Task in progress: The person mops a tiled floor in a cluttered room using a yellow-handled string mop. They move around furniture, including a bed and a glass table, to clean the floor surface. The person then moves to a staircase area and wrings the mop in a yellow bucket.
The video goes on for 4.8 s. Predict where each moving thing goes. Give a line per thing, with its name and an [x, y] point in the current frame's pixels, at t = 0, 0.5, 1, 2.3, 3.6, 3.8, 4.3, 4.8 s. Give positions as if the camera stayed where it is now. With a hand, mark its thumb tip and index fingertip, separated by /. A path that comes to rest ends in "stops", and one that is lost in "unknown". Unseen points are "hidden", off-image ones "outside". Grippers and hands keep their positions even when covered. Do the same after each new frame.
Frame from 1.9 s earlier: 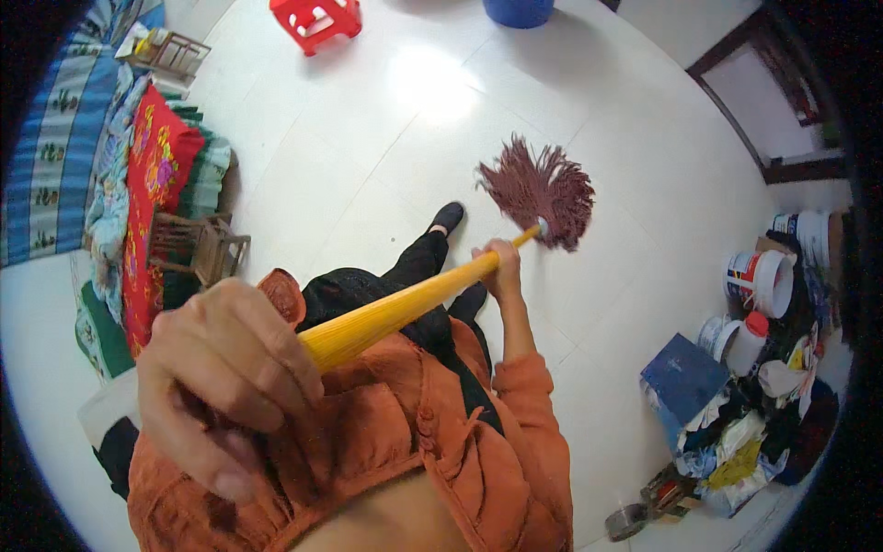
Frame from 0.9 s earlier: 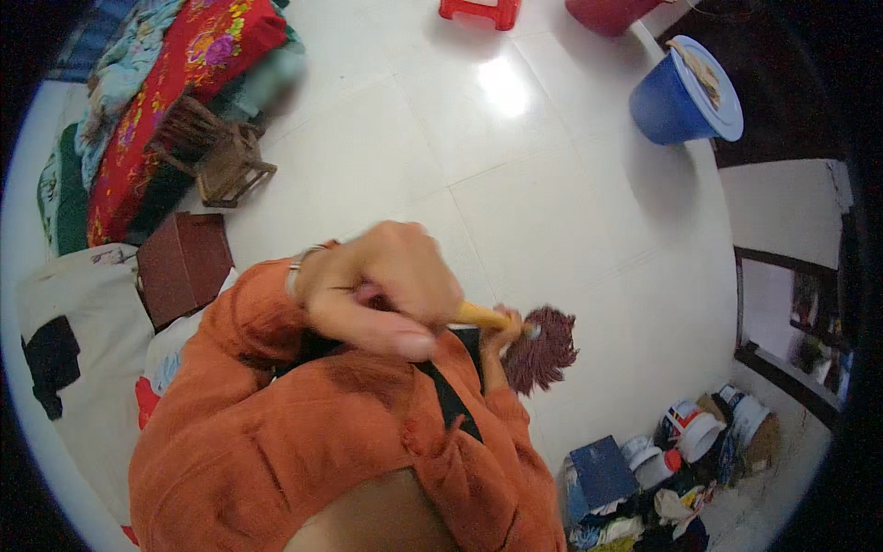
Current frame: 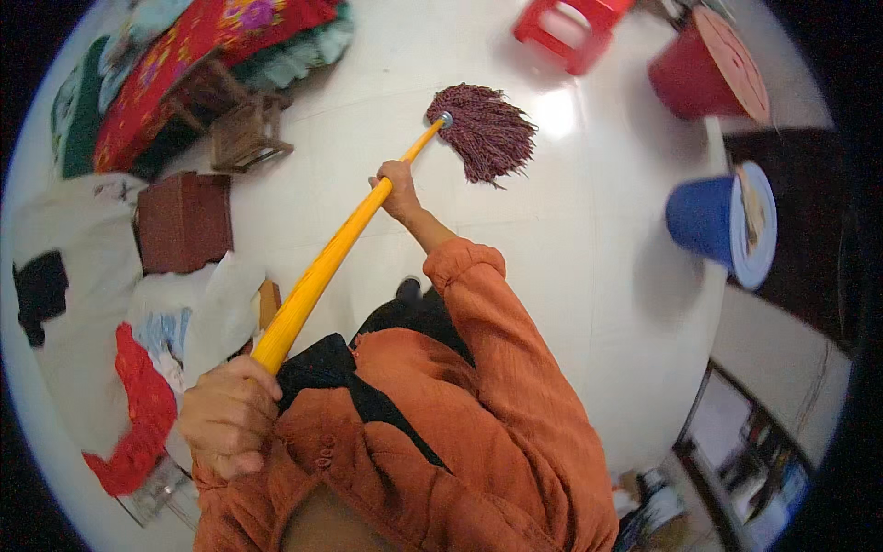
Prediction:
yellow-handled string mop: [379, 193] [440, 278] [433, 163] [414, 120] [382, 90] [396, 94] [418, 86] [392, 160]
left hand: [265, 463]/[256, 445] [394, 496]/[405, 492] [447, 278]/[459, 264] [300, 154]/[350, 169] [91, 241]/[119, 243] [98, 236]/[117, 237] [105, 242]/[125, 245] [120, 317]/[145, 329]
right hand: [375, 182]/[383, 183] [405, 267]/[412, 255] [421, 166]/[423, 143] [399, 160]/[413, 154] [376, 180]/[350, 130] unknown

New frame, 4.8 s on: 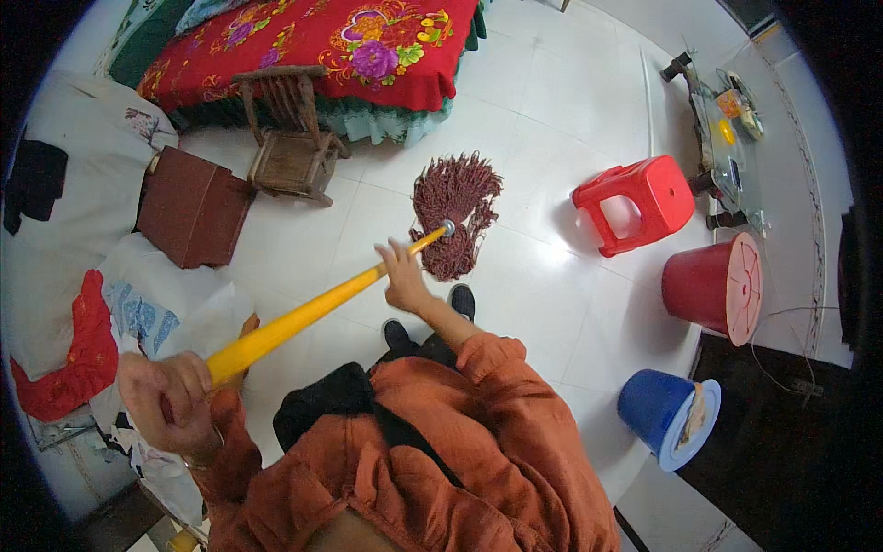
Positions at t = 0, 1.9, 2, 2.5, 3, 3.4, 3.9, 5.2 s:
yellow-handled string mop: [370, 277] [525, 98] [510, 87] [490, 72] [510, 27] [525, 17] [541, 23] outside
left hand: [141, 378]/[157, 386] [487, 45]/[493, 58] outside/[452, 6] outside [580, 1]/[578, 6] outside outside outside
right hand: [393, 277]/[381, 250] [500, 129]/[503, 121] [480, 130]/[482, 123] [452, 125]/[457, 124] [470, 69]/[470, 63] [482, 73]/[479, 68] [499, 92]/[492, 91] outside

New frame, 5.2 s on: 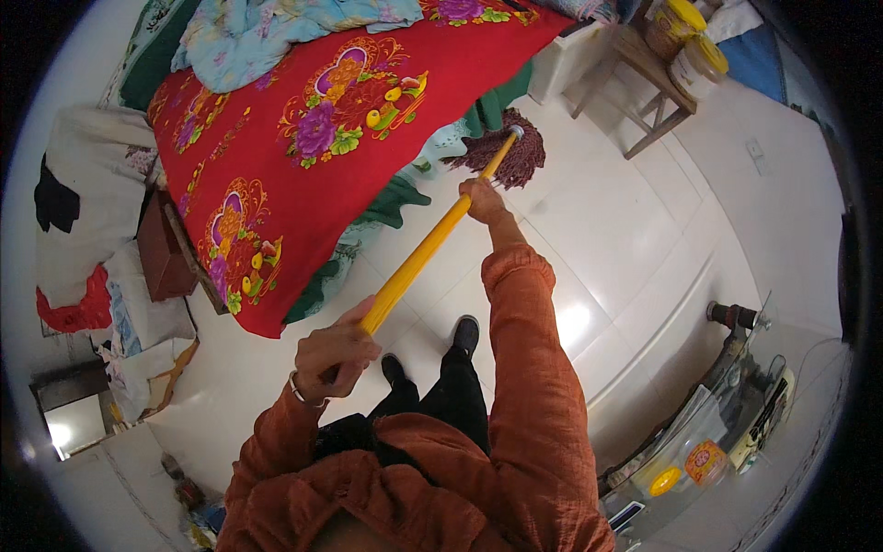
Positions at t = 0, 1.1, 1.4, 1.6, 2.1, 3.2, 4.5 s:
yellow-handled string mop: [458, 210] [600, 313] [599, 326] [603, 331] [597, 297] [738, 156] [799, 192]
left hand: [356, 350]/[373, 353] [575, 388]/[592, 391] outside/[689, 551] [705, 546]/[732, 523] [776, 380]/[783, 365] [819, 219]/[821, 215] unknown
right hand: [467, 200]/[463, 197] [570, 277]/[581, 281] [602, 301]/[597, 306] [606, 290]/[604, 298] [611, 276]/[613, 282] [683, 156]/[687, 157] [749, 188]/[750, 189]

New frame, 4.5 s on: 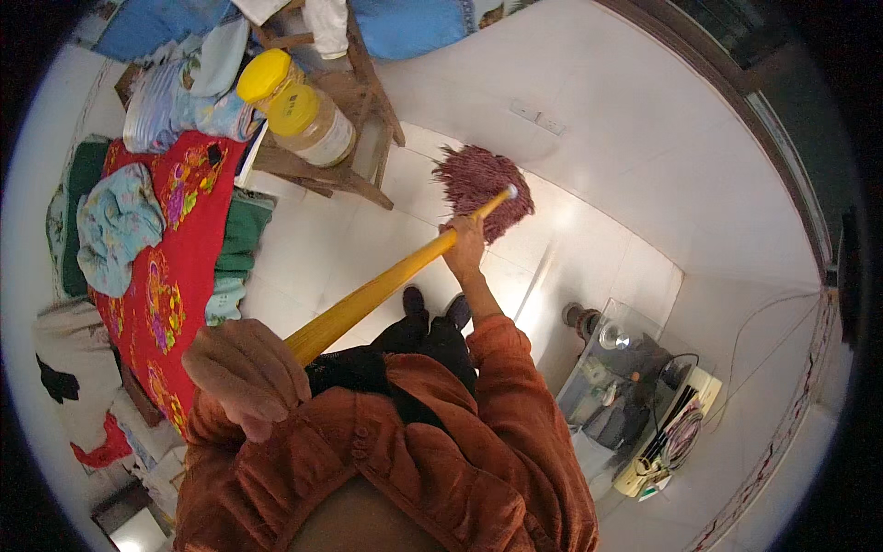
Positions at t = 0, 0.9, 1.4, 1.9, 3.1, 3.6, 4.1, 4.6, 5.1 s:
yellow-handled string mop: [441, 244] [392, 196] [556, 208] [663, 259] [587, 190] [659, 236] [692, 281] [698, 283] [701, 283]
left hand: [266, 439]/[284, 412] [305, 399]/[332, 361] [497, 298]/[503, 274] [616, 220]/[617, 226] [756, 113]/[721, 138] [683, 216]/[678, 208] [699, 284]/[706, 293] [712, 292]/[713, 299] [716, 290]/[720, 299]
right hand: [443, 231]/[448, 228] [391, 202]/[394, 195] [503, 226]/[502, 214] [634, 265]/[635, 262] [507, 198]/[511, 192] [612, 245]/[613, 241] [662, 279]/[666, 276] [667, 280]/[670, 276] [668, 279]/[673, 274]

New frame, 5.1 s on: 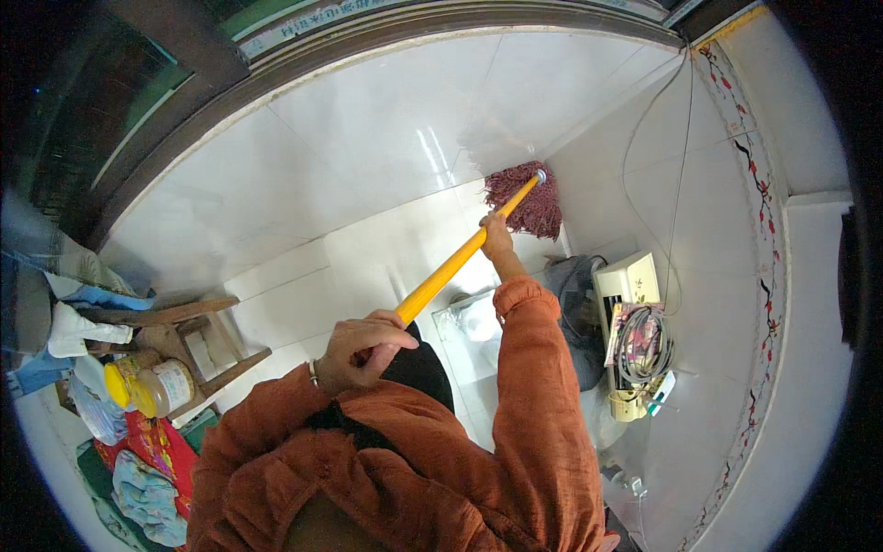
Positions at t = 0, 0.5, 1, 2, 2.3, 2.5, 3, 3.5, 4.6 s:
yellow-handled string mop: [476, 241] [290, 346] [257, 376] [328, 313] [256, 332] [225, 367] [199, 443] [245, 491] [363, 515]
left hand: [390, 342]/[406, 345] [132, 497]/[142, 505] [122, 529]/[133, 533] [105, 427]/[115, 424] [125, 515]/[130, 512] [151, 547]/[160, 546] outside outside outside
right hand: [479, 232]/[480, 223] [315, 336]/[314, 326] [277, 376]/[279, 368] [354, 306]/[360, 301] [287, 316]/[289, 314] [259, 344]/[259, 341] [229, 414]/[226, 411] [266, 453]/[267, 447] [384, 472]/[388, 472]

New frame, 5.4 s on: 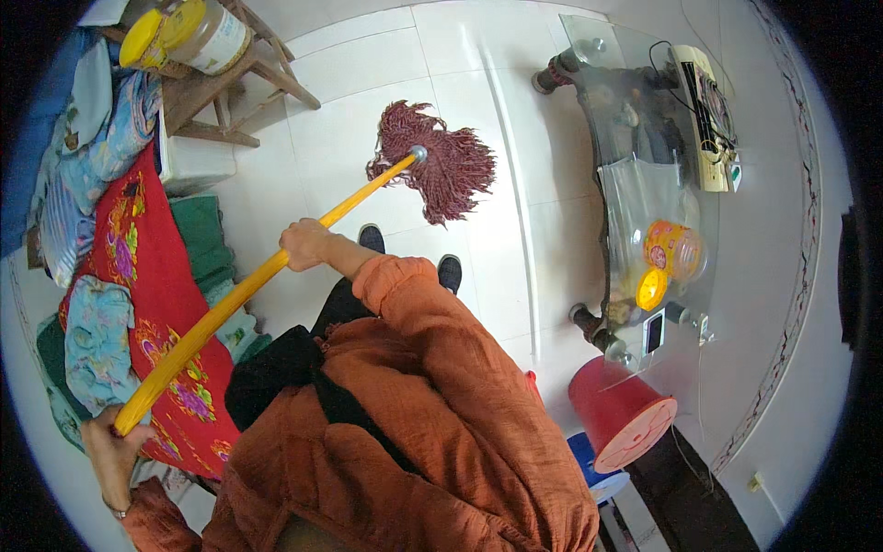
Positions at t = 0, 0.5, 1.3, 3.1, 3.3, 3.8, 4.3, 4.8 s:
yellow-handled string mop: [280, 259] [447, 195] [531, 224] [321, 367] [374, 392] [444, 426] [317, 463] [342, 465]
left hand: [153, 427]/[129, 417] [318, 312]/[318, 285] [444, 274]/[461, 249] [200, 510]/[191, 493] [277, 514]/[275, 497] [336, 509]/[359, 497] [246, 550]/[250, 542] outside
right hand: [295, 259]/[297, 254] [447, 188]/[445, 181] [542, 213]/[542, 205] [280, 380]/[284, 370] [360, 369]/[363, 361] [440, 392]/[437, 385] [309, 434]/[310, 431] [308, 453]/[306, 448]

